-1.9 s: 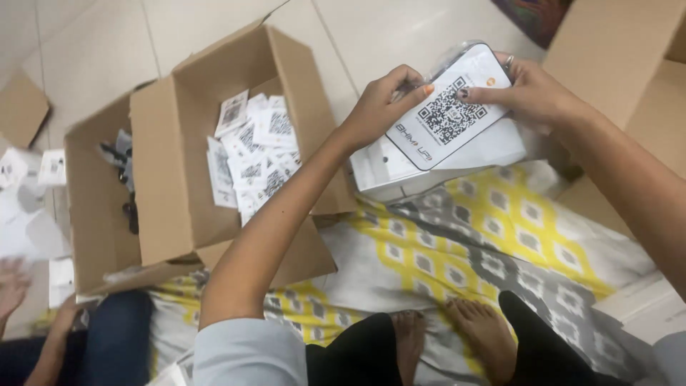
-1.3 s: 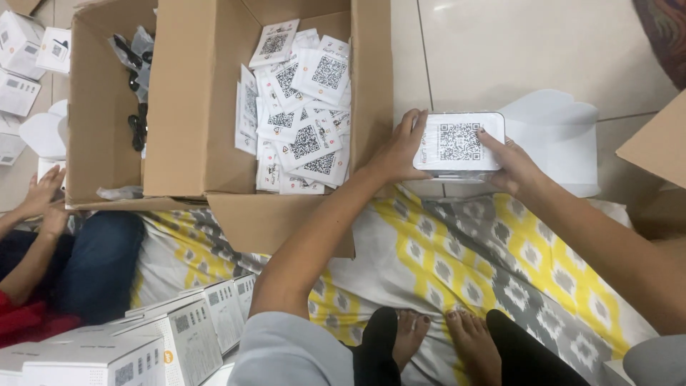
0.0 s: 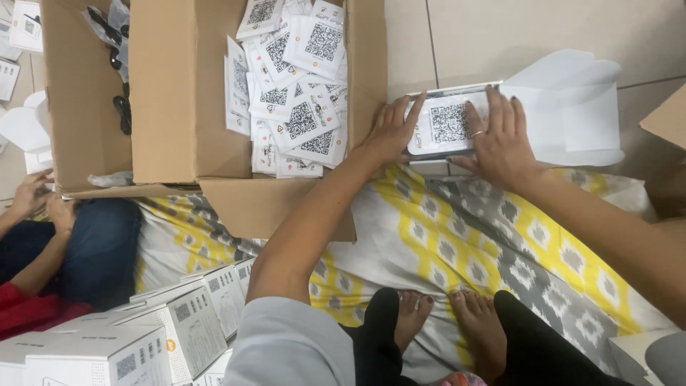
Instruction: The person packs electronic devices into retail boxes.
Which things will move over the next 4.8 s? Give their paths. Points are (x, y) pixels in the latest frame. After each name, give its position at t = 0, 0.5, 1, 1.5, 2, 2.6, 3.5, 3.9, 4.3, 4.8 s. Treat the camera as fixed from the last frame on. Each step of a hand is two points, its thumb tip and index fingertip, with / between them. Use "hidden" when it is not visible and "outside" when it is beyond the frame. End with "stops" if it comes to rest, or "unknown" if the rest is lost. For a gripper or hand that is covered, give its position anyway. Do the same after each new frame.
white QR payment device: (450, 123) (450, 129) (450, 128) (448, 125) (448, 123) (453, 125) (449, 126) (430, 131) stops
QR code card packet: (301, 119) (301, 119) (301, 119) (301, 119) (301, 119) (301, 119) (301, 119) (301, 119) (301, 119) (316, 117)
left hand: (411, 160)/(420, 93) (442, 170)/(419, 103) (445, 158)/(421, 102) (438, 159)/(436, 102) (434, 158)/(437, 92) (439, 167)/(420, 103) (440, 163)/(433, 113) (418, 127)/(423, 93) (286, 104)/(276, 93) (294, 120)/(284, 119)
right hand: (455, 162)/(474, 102) (442, 180)/(457, 115) (442, 183)/(462, 113) (448, 157)/(450, 103) (449, 156)/(458, 94) (450, 142)/(483, 90) (458, 170)/(477, 113) (431, 148)/(445, 89) (320, 128)/(311, 85) (327, 110)/(347, 103)

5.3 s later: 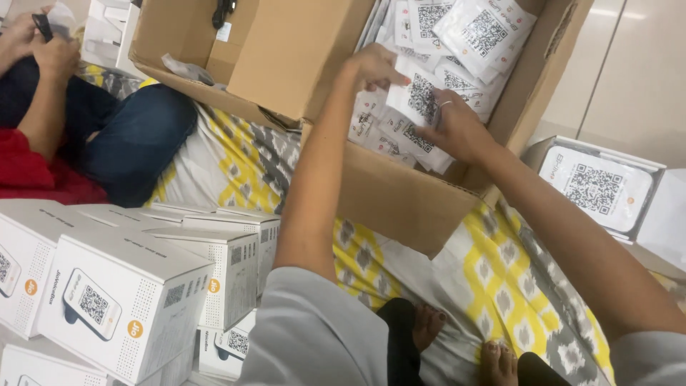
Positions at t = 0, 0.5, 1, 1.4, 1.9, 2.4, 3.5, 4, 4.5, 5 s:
white Jio retail box: (595, 198) (595, 198) (595, 198) (595, 198) (595, 198) (576, 191) (576, 143) (575, 138) (585, 159) (569, 148)
QR code card packet: (418, 96) (580, 86) (551, 177) (552, 170) (555, 169) (547, 161) hidden hidden hidden hidden
left hand: (408, 85)/(398, 78) (535, 74)/(530, 49) (514, 176)/(524, 146) (496, 206)/(520, 167) (511, 204)/(554, 179) (505, 176)/(539, 173) (503, 182)/(492, 171) (550, 188)/(518, 177) (522, 146)/(509, 121) (518, 141)/(511, 129)
right hand: (421, 130)/(437, 98) (602, 127)/(584, 98) (551, 214)/(532, 181) (553, 214)/(534, 177) (589, 255)/(629, 201) (662, 245)/(646, 230) unknown

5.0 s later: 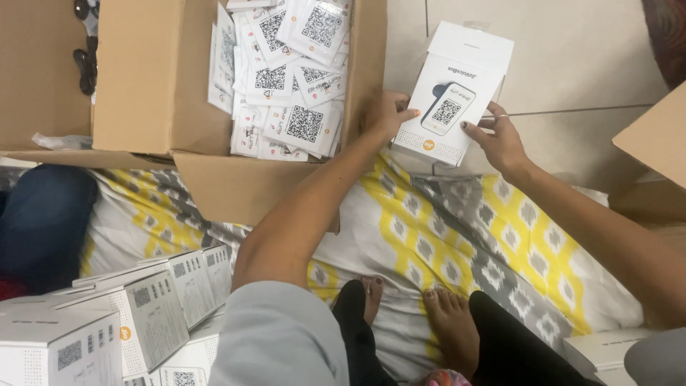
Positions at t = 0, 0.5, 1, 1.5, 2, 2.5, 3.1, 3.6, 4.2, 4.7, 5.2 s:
white Jio retail box: (445, 107) (445, 118) (451, 116) (456, 119) (455, 113) (452, 107) (454, 130) (459, 139) (458, 139) (457, 140) (455, 134)
left hand: (419, 115)/(412, 106) (416, 130)/(407, 94) (440, 88)/(413, 70) (439, 134)/(407, 79) (424, 108)/(404, 68) (420, 91)/(417, 65) (444, 161)/(435, 92) (440, 168)/(441, 98) (438, 166)/(441, 95) (436, 162)/(441, 91) (441, 163)/(425, 96)
right hand: (466, 126)/(478, 107) (471, 139)/(487, 125) (478, 101)/(473, 92) (489, 121)/(497, 106) (512, 89)/(491, 85) (495, 78)/(487, 66) (495, 95)/(487, 105) (458, 106)/(457, 106) (468, 118)/(460, 115) (487, 130)/(479, 133) (527, 91)/(522, 83)

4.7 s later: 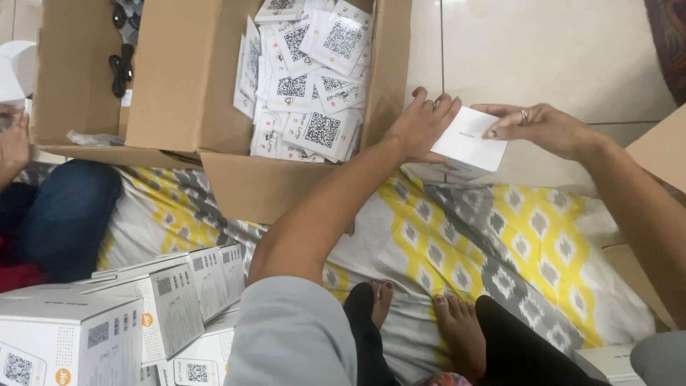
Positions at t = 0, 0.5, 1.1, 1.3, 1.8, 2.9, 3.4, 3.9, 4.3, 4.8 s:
small clear seal sticker: hidden (522, 94) (479, 105) (476, 108) (467, 113) (467, 108) (462, 114) (470, 121) stops
left hand: (446, 166)/(453, 97) (450, 167)/(437, 101) (452, 167)/(439, 101) (451, 164)/(443, 97) (444, 163)/(439, 99) (443, 163)/(438, 100) (442, 164)/(438, 100) (441, 168)/(456, 112) stops
right hand: (496, 135)/(489, 138) (537, 98)/(531, 91) (481, 102)/(484, 99) (483, 101)/(490, 85) (471, 107)/(484, 89) (460, 110)/(472, 80) (464, 111)/(467, 107) (464, 137)/(472, 113) (462, 139)/(468, 111) (461, 173)/(480, 112)

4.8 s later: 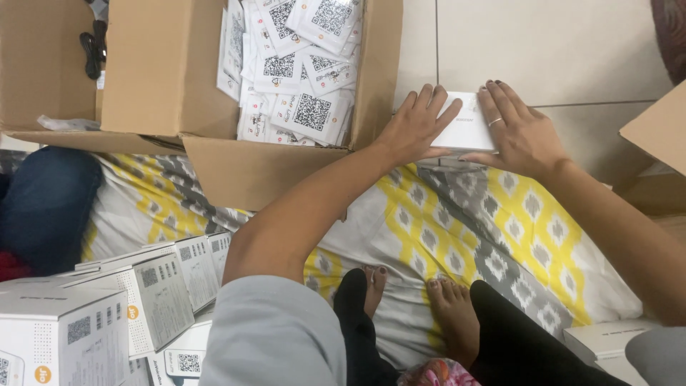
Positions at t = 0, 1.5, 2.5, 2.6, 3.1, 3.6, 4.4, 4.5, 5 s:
white Jio retail box: (463, 124) (463, 122) (544, 95) (599, 116) outside outside hidden hidden hidden
left hand: (449, 152)/(456, 98) (449, 153)/(463, 97) (471, 79)/(468, 65) (512, 88)/(510, 74) outside outside (83, 151)/(53, 103) (49, 219)/(10, 192) outside
right hand: (466, 157)/(485, 91) (467, 158)/(494, 87) (572, 153)/(547, 141) (604, 190)/(583, 168) outside outside (364, 246)/(329, 166) (220, 252)/(188, 195) outside

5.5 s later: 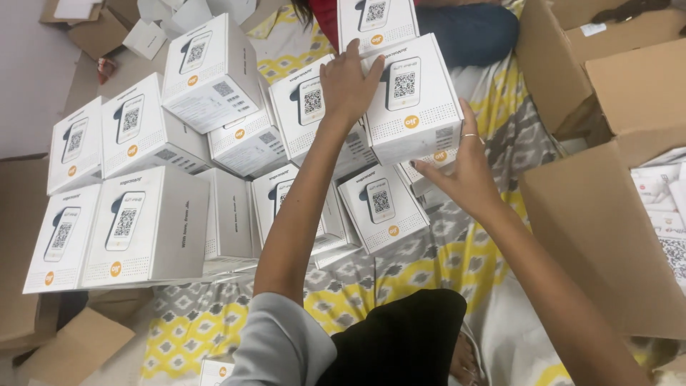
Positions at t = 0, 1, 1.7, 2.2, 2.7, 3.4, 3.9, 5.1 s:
white Jio retail box: (413, 96) (561, 119) outside outside outside outside outside outside
left hand: (381, 61)/(357, 46) (515, 90)/(500, 93) outside outside outside outside outside outside
right hand: (415, 163)/(466, 99) (657, 136)/(655, 115) outside outside outside outside outside outside

